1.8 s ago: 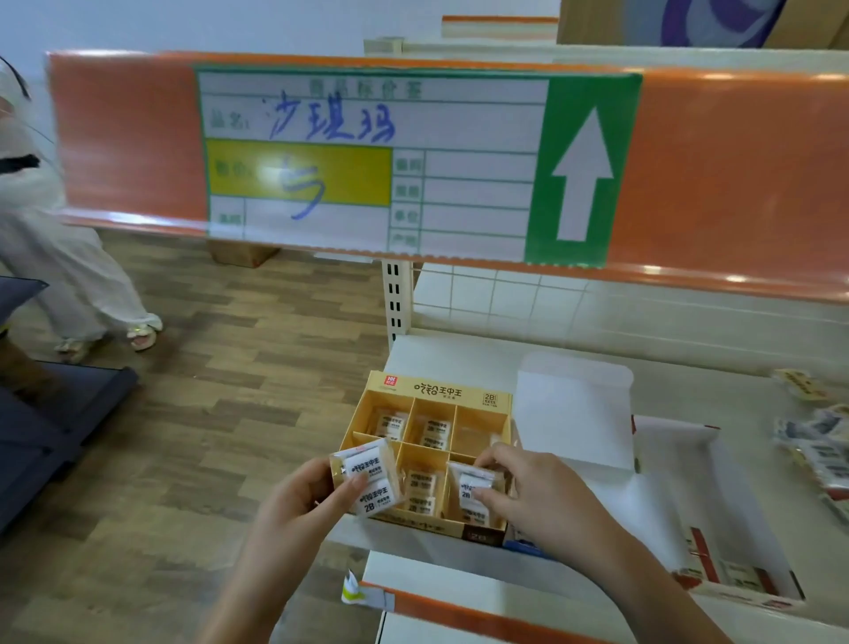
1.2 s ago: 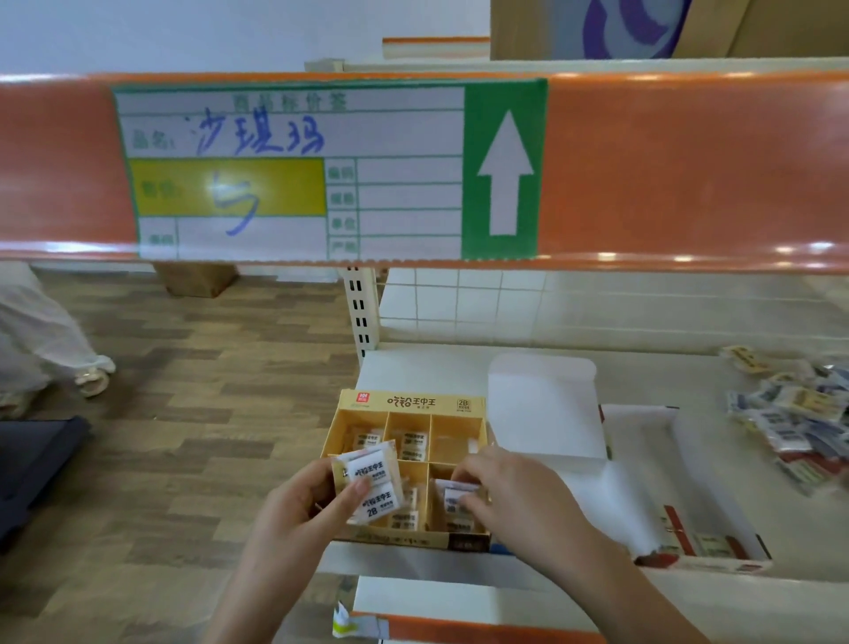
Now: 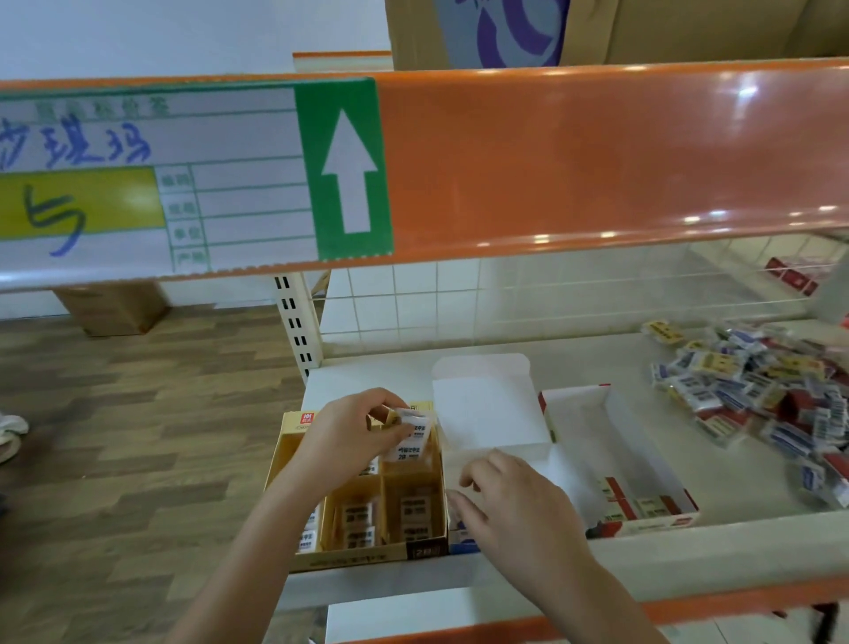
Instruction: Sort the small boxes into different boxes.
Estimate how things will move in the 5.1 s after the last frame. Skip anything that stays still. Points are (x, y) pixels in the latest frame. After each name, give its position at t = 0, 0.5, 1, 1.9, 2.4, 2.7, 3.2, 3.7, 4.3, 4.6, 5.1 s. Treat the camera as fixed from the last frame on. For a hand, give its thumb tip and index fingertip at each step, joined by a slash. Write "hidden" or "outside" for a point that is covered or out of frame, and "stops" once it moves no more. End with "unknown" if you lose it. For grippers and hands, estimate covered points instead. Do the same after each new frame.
white and yellow 2B eraser pack: (407, 437) (412, 454) (412, 451) (418, 458) stops
left hand: (411, 422)/(411, 405) (421, 437)/(412, 431) (417, 421)/(405, 418) (450, 383)/(442, 381) (619, 361)/(599, 350) (730, 367)/(706, 350) (775, 375)/(754, 362) (749, 343)/(757, 324) (757, 339)/(761, 329) (762, 346)/(762, 336) (815, 357)/(812, 357)
right hand: (445, 474)/(452, 473) (437, 489)/(455, 506) (431, 493)/(449, 497) (475, 407)/(475, 405) (651, 371)/(645, 341) (779, 394)/(769, 356) outside outside outside outside outside

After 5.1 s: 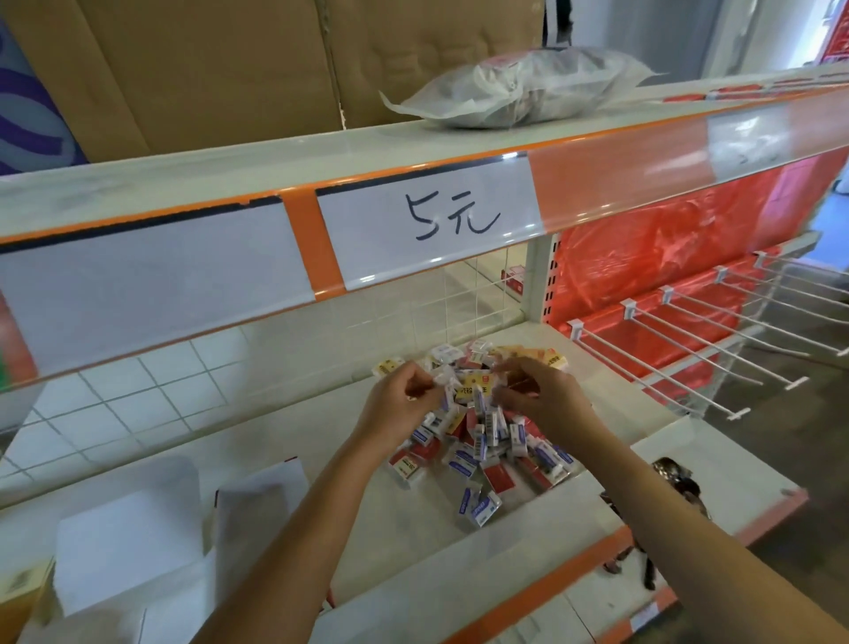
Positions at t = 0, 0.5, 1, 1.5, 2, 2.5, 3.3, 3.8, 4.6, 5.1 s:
blue and white eraser: (443, 380) (354, 471) (214, 562) outside outside outside outside outside (119, 617) (161, 620)
blue and white eraser: (501, 381) (408, 461) (307, 515) (173, 597) (152, 643) outside outside stops
left hand: (443, 386)/(436, 389) (354, 475)/(334, 472) (225, 580)/(205, 554) outside/(41, 642) outside outside outside/(34, 618) outside/(26, 624) (138, 605)/(144, 575) (160, 605)/(167, 588)
right hand: (494, 392)/(491, 369) (407, 471)/(410, 446) (309, 534)/(305, 505) (171, 599)/(170, 578) (120, 643)/(124, 624) outside/(141, 622) (164, 632)/(168, 610) (165, 627)/(158, 614) (205, 619)/(191, 594) (203, 600)/(228, 562)

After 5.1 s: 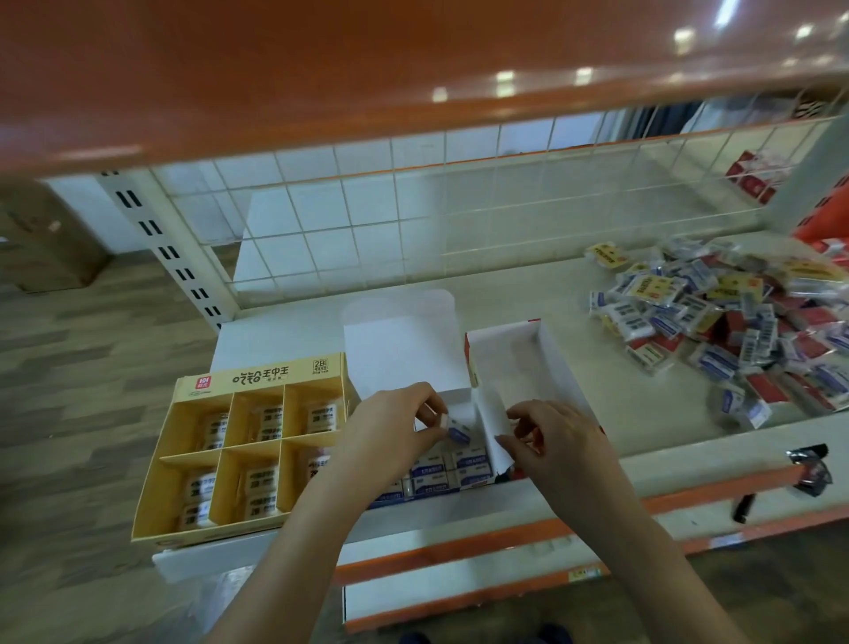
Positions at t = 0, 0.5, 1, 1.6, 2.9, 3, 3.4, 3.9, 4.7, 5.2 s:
white and yellow 2B eraser pack: hidden hidden hidden hidden hidden hidden (737, 280) (790, 290) (800, 404) (840, 414)
red and white eraser: hidden hidden hidden hidden hidden hidden (847, 320) outside outside outside
left hand: (448, 417)/(448, 405) (449, 428)/(452, 418) (471, 366)/(469, 361) (710, 311)/(691, 289) (722, 293)/(749, 254) (723, 290)/(746, 251) (740, 277)/(743, 256) (808, 304)/(786, 286) (808, 430)/(802, 398) (844, 423)/outside
right hand: (494, 423)/(503, 398) (495, 427)/(500, 409) (528, 401)/(530, 365) (729, 369)/(734, 320) (815, 326)/(805, 284) (815, 324)/(804, 283) (821, 326)/(813, 295) (848, 339)/outside outside outside

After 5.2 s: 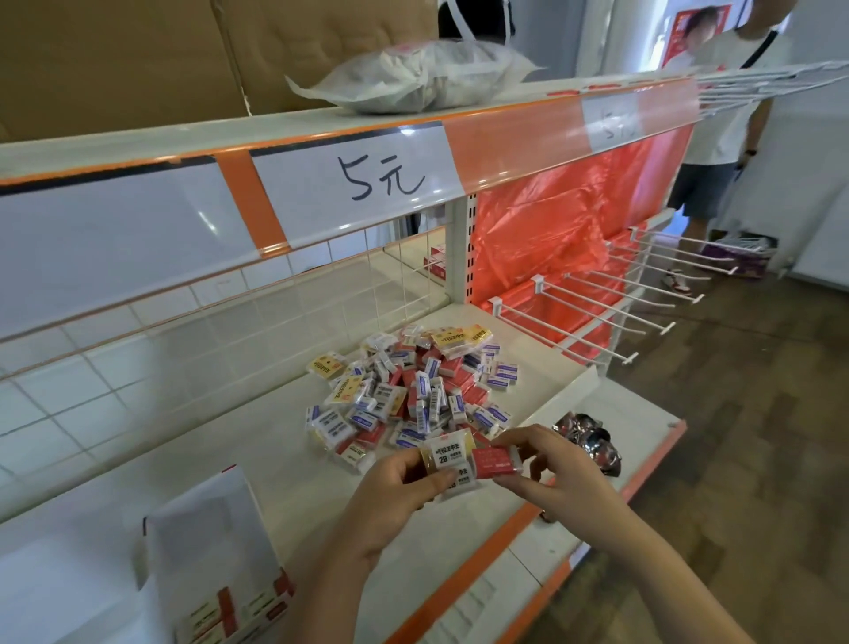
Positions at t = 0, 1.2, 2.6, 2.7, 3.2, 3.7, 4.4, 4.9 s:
white and yellow 2B eraser pack: (451, 462) (455, 453) (466, 458) (461, 458) (383, 479) (207, 569) outside outside
red and white eraser: (496, 461) (500, 446) (510, 447) (508, 448) (438, 464) (304, 510) (242, 570) (249, 580)
left hand: (453, 470)/(458, 455) (460, 457)/(462, 444) (464, 457)/(470, 449) (457, 457)/(461, 451) (370, 475)/(373, 471) (193, 573)/(193, 589) outside outside
right hand: (491, 472)/(492, 443) (494, 454)/(490, 449) (510, 443)/(505, 461) (506, 446)/(504, 462) (438, 454)/(435, 473) (301, 499)/(302, 514) (214, 562)/(230, 552) (235, 560)/(241, 557)

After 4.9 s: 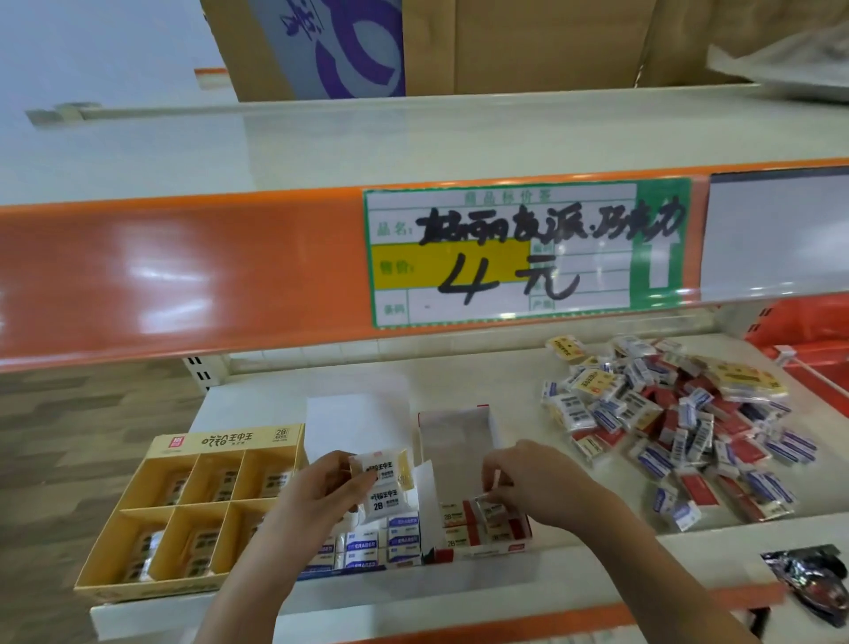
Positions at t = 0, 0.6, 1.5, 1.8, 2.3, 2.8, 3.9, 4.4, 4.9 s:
white and yellow 2B eraser pack: (385, 483) (357, 493) (125, 492) (145, 478) (160, 482) (171, 482) stops
left hand: (370, 468)/(375, 480) (344, 474)/(356, 476) (109, 484)/(119, 485) (132, 468)/(134, 465) (155, 468)/(157, 455) (170, 458)/(174, 449) (287, 406)/(284, 403) (473, 407)/(466, 395) (662, 439)/(647, 424)
right hand: (485, 485)/(485, 484) (480, 480)/(474, 472) (226, 510)/(228, 497) (193, 503)/(192, 485) (205, 490)/(204, 492) (209, 488)/(204, 492) (322, 422)/(325, 410) (514, 425)/(517, 409) (718, 476)/(720, 461)

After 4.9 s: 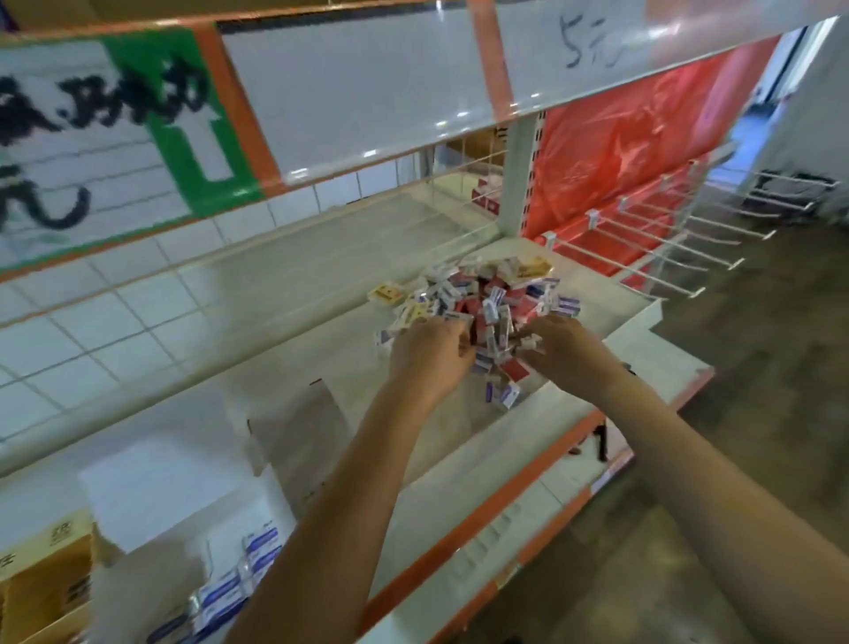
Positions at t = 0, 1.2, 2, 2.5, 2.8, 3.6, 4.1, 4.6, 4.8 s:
red and white eraser: hidden (477, 323) (514, 366) (502, 380) (469, 382) (274, 496) (87, 604) outside outside
blue and white eraser: hidden (560, 345) (552, 354) (543, 366) (508, 380) (349, 462) (208, 548) (209, 564) (217, 566)
left hand: (472, 340)/(459, 333) (484, 317)/(472, 314) (503, 360)/(508, 356) (511, 378)/(511, 372) (475, 388)/(471, 386) (258, 490)/(246, 494) (51, 625)/(53, 620) outside outside
right hand: (520, 351)/(520, 339) (559, 343)/(557, 332) (558, 364)/(546, 345) (549, 378)/(537, 358) (516, 390)/(503, 371) (362, 475)/(345, 454) (201, 537)/(186, 520) (203, 548)/(194, 545) (213, 536)/(205, 543)

